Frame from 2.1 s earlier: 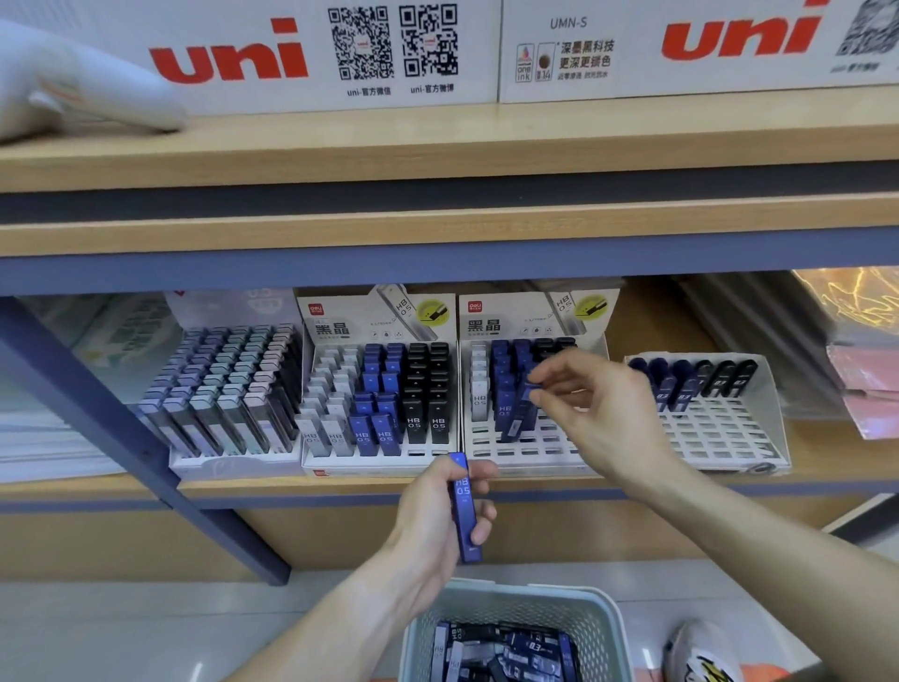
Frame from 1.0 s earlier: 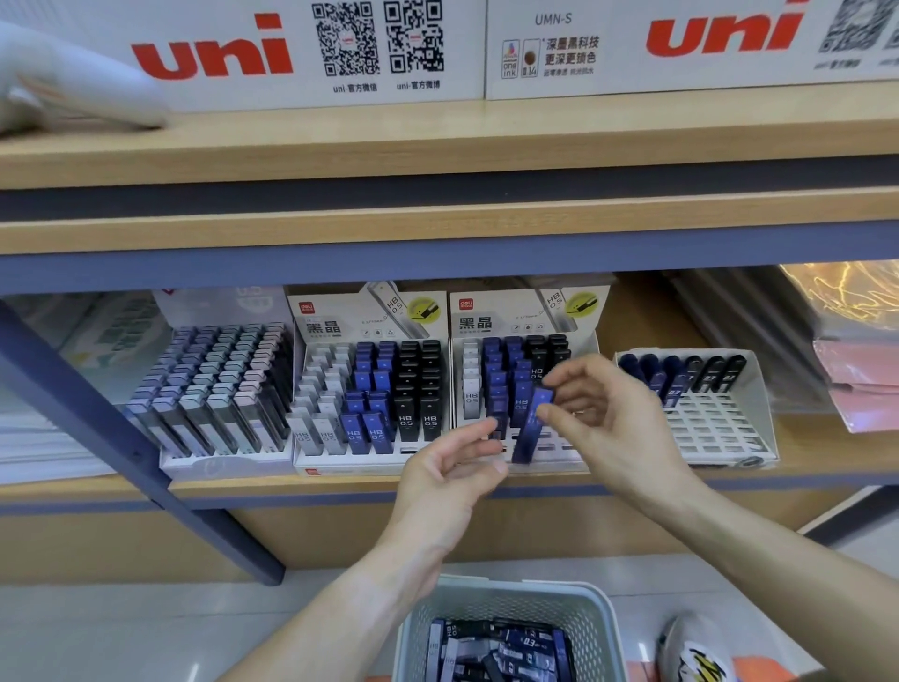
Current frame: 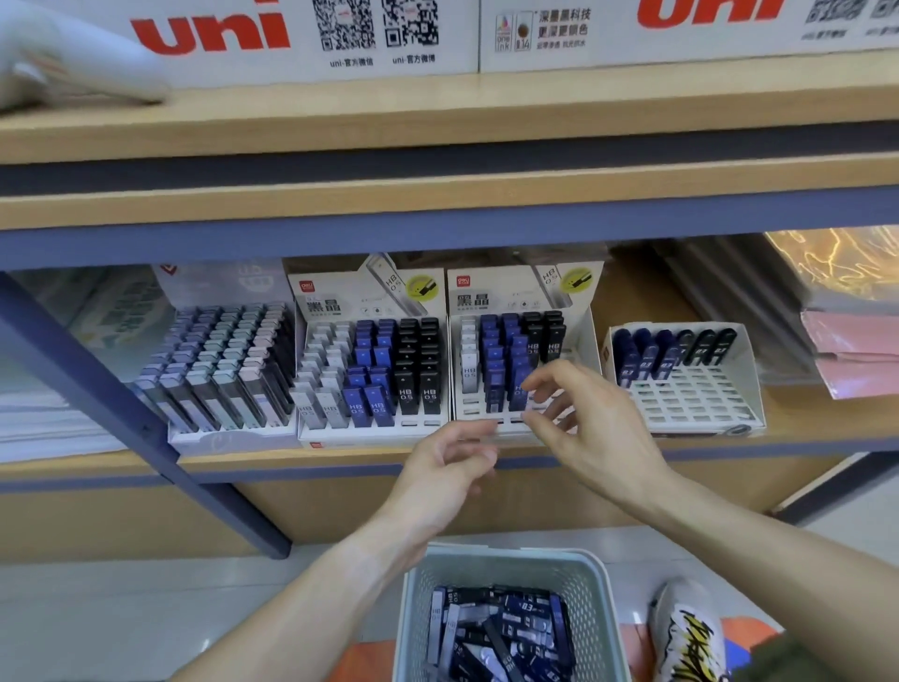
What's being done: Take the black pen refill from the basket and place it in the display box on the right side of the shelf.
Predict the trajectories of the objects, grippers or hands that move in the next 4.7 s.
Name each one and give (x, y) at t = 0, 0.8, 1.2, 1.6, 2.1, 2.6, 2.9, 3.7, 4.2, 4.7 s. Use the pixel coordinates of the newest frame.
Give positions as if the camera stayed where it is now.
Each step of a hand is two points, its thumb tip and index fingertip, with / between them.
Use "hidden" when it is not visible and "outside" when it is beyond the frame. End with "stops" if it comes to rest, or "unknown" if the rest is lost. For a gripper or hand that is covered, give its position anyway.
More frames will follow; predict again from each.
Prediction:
bunch of black and blue refills: hidden hidden hidden hidden hidden (503, 639) (514, 635) (507, 598) (517, 528) (501, 421)
left hand: (490, 455)/(499, 426) (479, 674)/(456, 630) (481, 656)/(508, 601) (484, 663)/(501, 606) (475, 673)/(499, 626) (483, 668)/(511, 642) (492, 653)/(501, 619) (525, 641)/(515, 592) (552, 551)/(532, 525) (533, 420)/(523, 410)
right hand: (526, 413)/(525, 390) (532, 658)/(542, 626) (536, 659)/(532, 597) (528, 667)/(528, 602) (522, 668)/(524, 613) (527, 665)/(522, 623) (531, 653)/(532, 622) (497, 598)/(510, 624) (496, 513)/(536, 562) (525, 423)/(527, 448)

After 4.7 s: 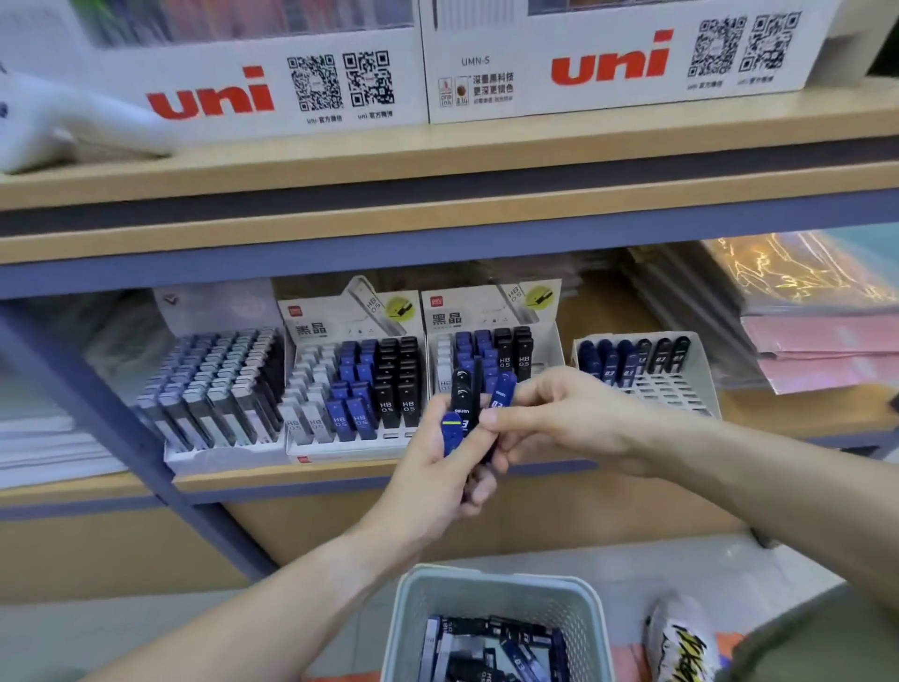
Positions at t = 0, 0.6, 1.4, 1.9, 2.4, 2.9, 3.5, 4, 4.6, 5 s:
bunch of black and blue refills: (464, 419) (458, 427) (527, 400) (540, 400) (540, 399) (533, 405) (533, 406) (521, 405) (480, 402) (470, 425)
blue refill tube: (499, 404) (503, 411) (621, 375) (620, 368) (612, 369) (613, 370) hidden hidden hidden hidden
black refill tube: hidden hidden (549, 388) (559, 390) (558, 388) (550, 394) (553, 397) (563, 394) (542, 415) (534, 381)
black refill tube: hidden hidden hidden hidden hidden hidden hidden hidden (491, 388) (482, 407)
left hand: (491, 417)/(485, 411) (483, 431)/(497, 437) (557, 414)/(548, 422) (566, 411)/(563, 425) (564, 409)/(557, 422) (560, 412)/(556, 430) (559, 417)/(558, 429) (555, 396)/(561, 415) (525, 399)/(513, 415) (481, 417)/(477, 423)
right hand: (482, 418)/(487, 443) (505, 411)/(512, 386) (628, 369)/(635, 345) (631, 370)/(626, 355) (639, 377)/(612, 352) (639, 381)/(614, 355) (588, 374)/(591, 358) (580, 378)/(578, 362) (540, 422)/(533, 380) (533, 369)/(541, 344)

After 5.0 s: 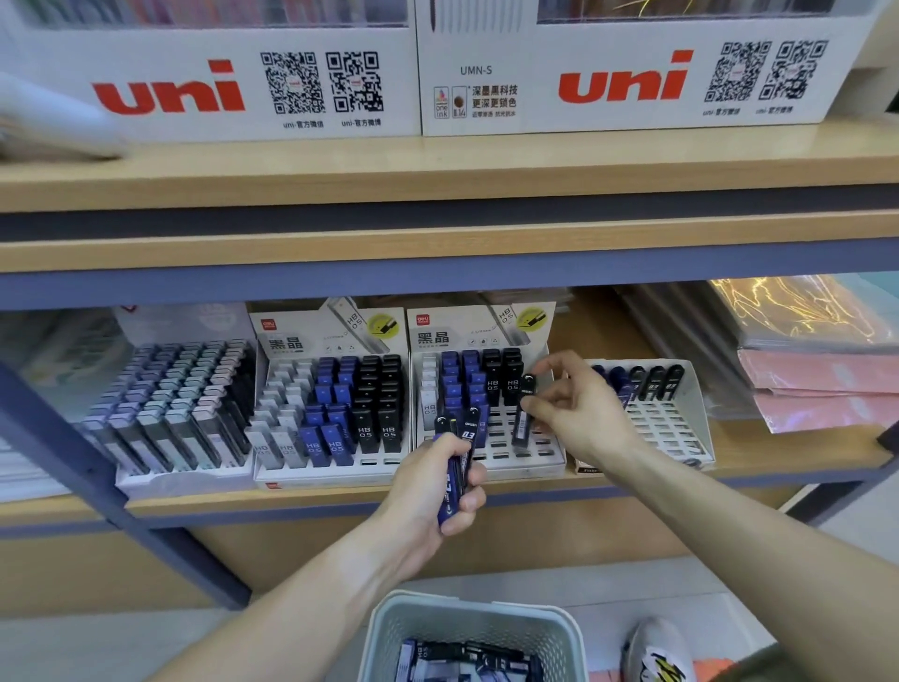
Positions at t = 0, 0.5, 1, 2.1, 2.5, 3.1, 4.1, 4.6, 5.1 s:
bunch of black and blue refills: (455, 458) (414, 481) (538, 449) (573, 427) (571, 431) (582, 434) (577, 433) (562, 429) (563, 423)
black refill tube: (524, 411) (465, 454) (635, 409) (642, 387) (643, 389) (644, 392) hidden hidden hidden
black refill tube: (468, 439) (440, 459) (565, 438) (596, 412) (601, 416) (677, 384) hidden hidden hidden
black refill tube: hidden hidden hidden hidden hidden hidden (588, 413) (611, 405) (616, 410)
left hand: (467, 450)/(463, 456) (430, 467)/(434, 477) (552, 445)/(559, 453) (591, 426)/(589, 423) (594, 428)/(594, 421) (607, 437)/(617, 431) (606, 432)/(607, 439) (593, 428)/(597, 437) (595, 417)/(582, 438)
right hand: (523, 399)/(533, 373) (464, 438)/(473, 411) (642, 396)/(662, 378) (667, 387)/(643, 368) (611, 400)/(616, 385) (693, 375)/(687, 359) (600, 409)/(603, 398) (635, 406)/(629, 382) (641, 395)/(645, 376)

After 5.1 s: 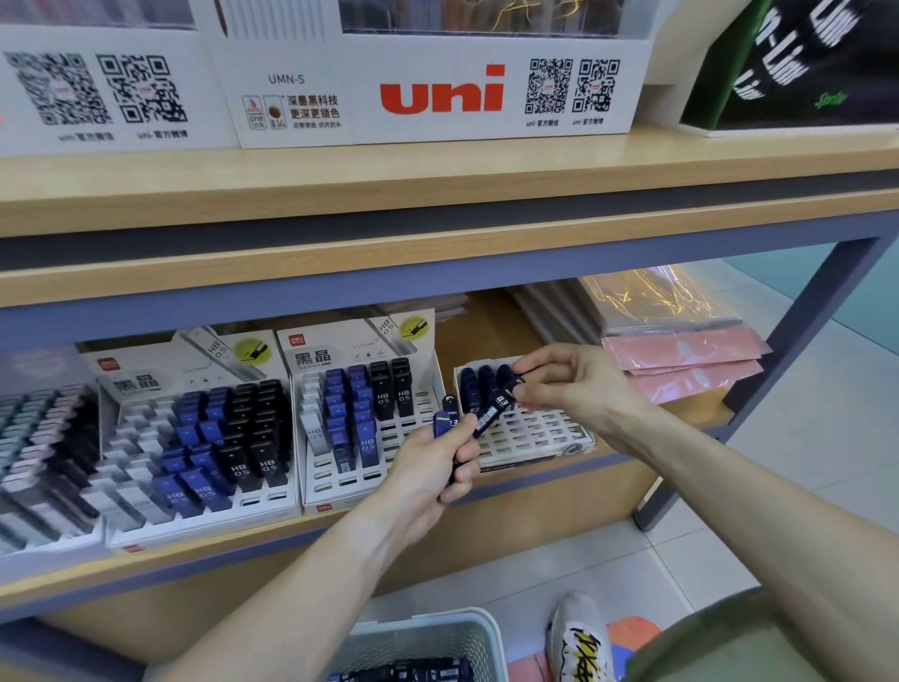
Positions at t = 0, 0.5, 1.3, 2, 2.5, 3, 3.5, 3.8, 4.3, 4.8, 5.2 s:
bunch of black and blue refills: (447, 429) (472, 451) (466, 429) (471, 433) hidden hidden hidden hidden hidden hidden hidden
black refill tube: (494, 409) (555, 378) (555, 380) (557, 379) hidden hidden hidden hidden hidden hidden hidden
black refill tube: hidden (472, 448) (472, 412) (479, 420) (518, 396) (537, 385) (529, 391) (528, 389) hidden hidden hidden
blue refill tube: hidden hidden hidden hidden (457, 449) (455, 453) (485, 443) (486, 442) (490, 432) stops
left hand: (477, 419)/(465, 441) (483, 430)/(478, 434) (478, 420)/(475, 410) (484, 434)/(483, 428) (489, 426)/(492, 427) (459, 428)/(493, 430) (481, 424)/(496, 418) (481, 424)/(491, 415) (480, 423)/(474, 411) (486, 430)/(493, 407) (493, 434)/(493, 415)
right hand: (515, 392)/(518, 373) (579, 377)/(557, 366) (572, 377)/(557, 369) (591, 370)/(562, 363) (523, 375)/(527, 356) (548, 382)/(540, 371) (542, 380)/(530, 367) (552, 387)/(529, 367) (499, 417)/(488, 407) (496, 422)/(501, 397) (506, 408)/(504, 393)

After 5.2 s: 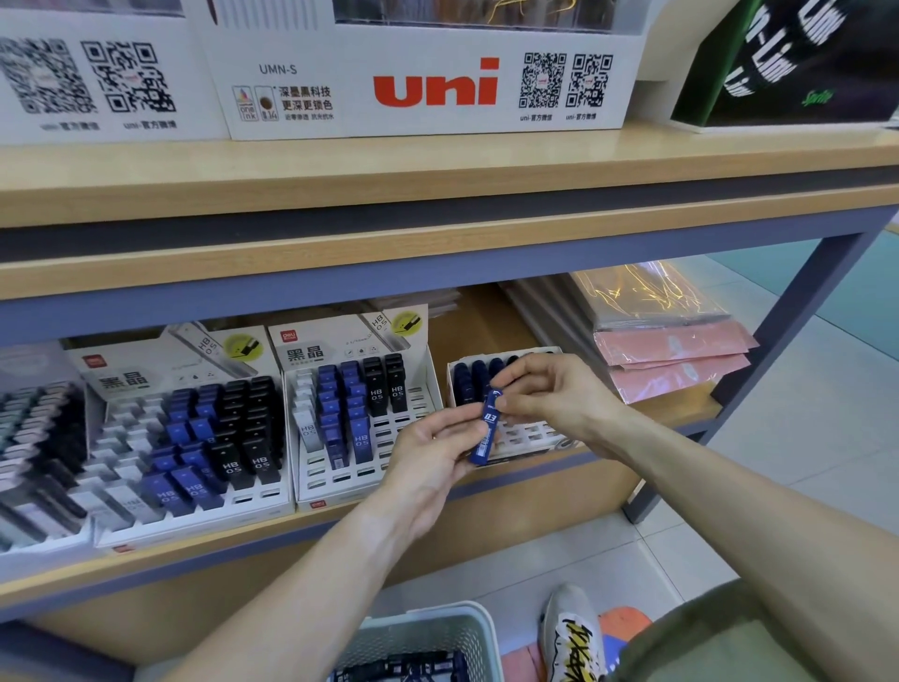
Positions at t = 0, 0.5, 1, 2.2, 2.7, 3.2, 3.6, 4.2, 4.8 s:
blue refill tube: (486, 426) (529, 379) (505, 393) stops
left hand: (487, 429)/(487, 410) (481, 449)/(492, 423) (486, 458)/(498, 431) (482, 475)/(500, 437) (479, 477)/(498, 440) (397, 633)/(406, 593) outside outside outside
right hand: (500, 403)/(498, 388) (539, 372)/(534, 363) (517, 385)/(509, 377) (526, 391)/(506, 371) (528, 399)/(515, 363) (443, 657)/(432, 632) outside outside outside

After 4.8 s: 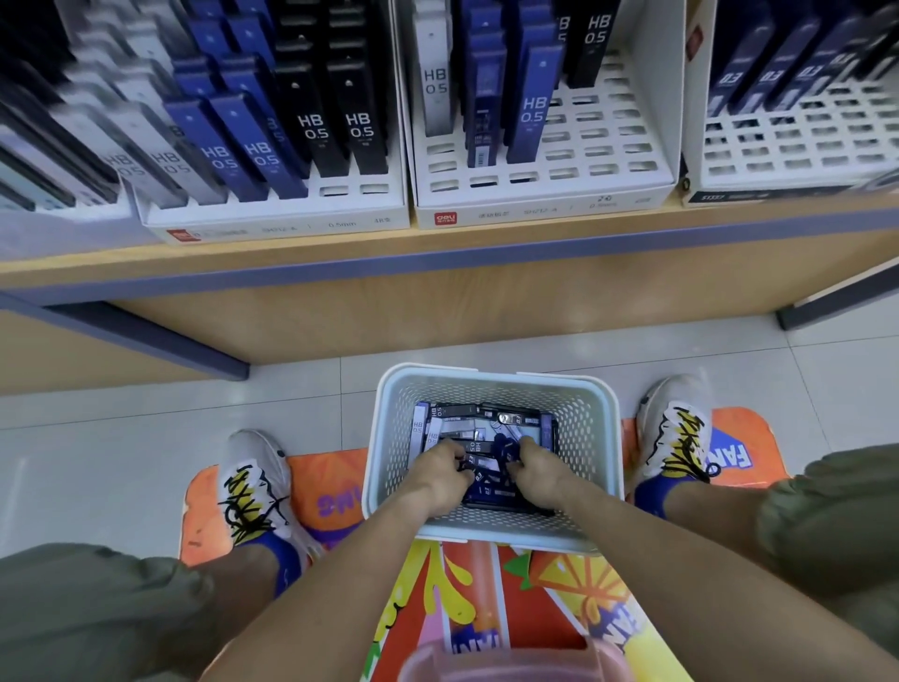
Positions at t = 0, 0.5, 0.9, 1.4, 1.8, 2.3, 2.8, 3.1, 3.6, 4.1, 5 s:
bunch of blue refills: (497, 458) (498, 440) (541, 380) (602, 101) (651, 112) (709, 112) (685, 125) (669, 132) (660, 141) (656, 147) (662, 123)
blue refill tube: hidden hidden hidden (646, 57) (722, 51) outside (869, 14) (814, 29) (784, 40) (760, 59) hidden
blue refill tube: hidden hidden hidden hidden hidden (725, 131) (702, 149) (687, 150) (682, 156) (675, 162) (754, 105)
left hand: (470, 471)/(461, 449) (497, 420)/(528, 424) (544, 336)/(617, 341) (624, 33)/(675, 8) (675, 67)/(717, 25) (733, 77)/(773, 25) (707, 90)/(735, 58) (694, 96)/(716, 72) (690, 98)/(707, 75) (684, 107)/(701, 84) (724, 93)/(734, 80)
right hand: (509, 461)/(516, 460) (488, 436)/(473, 434) (536, 368)/(524, 365) (656, 101)/outside (727, 88)/outside outside (881, 15)/outside (824, 37)/outside (806, 39)/outside (793, 39)/(773, 13) (851, 17)/outside

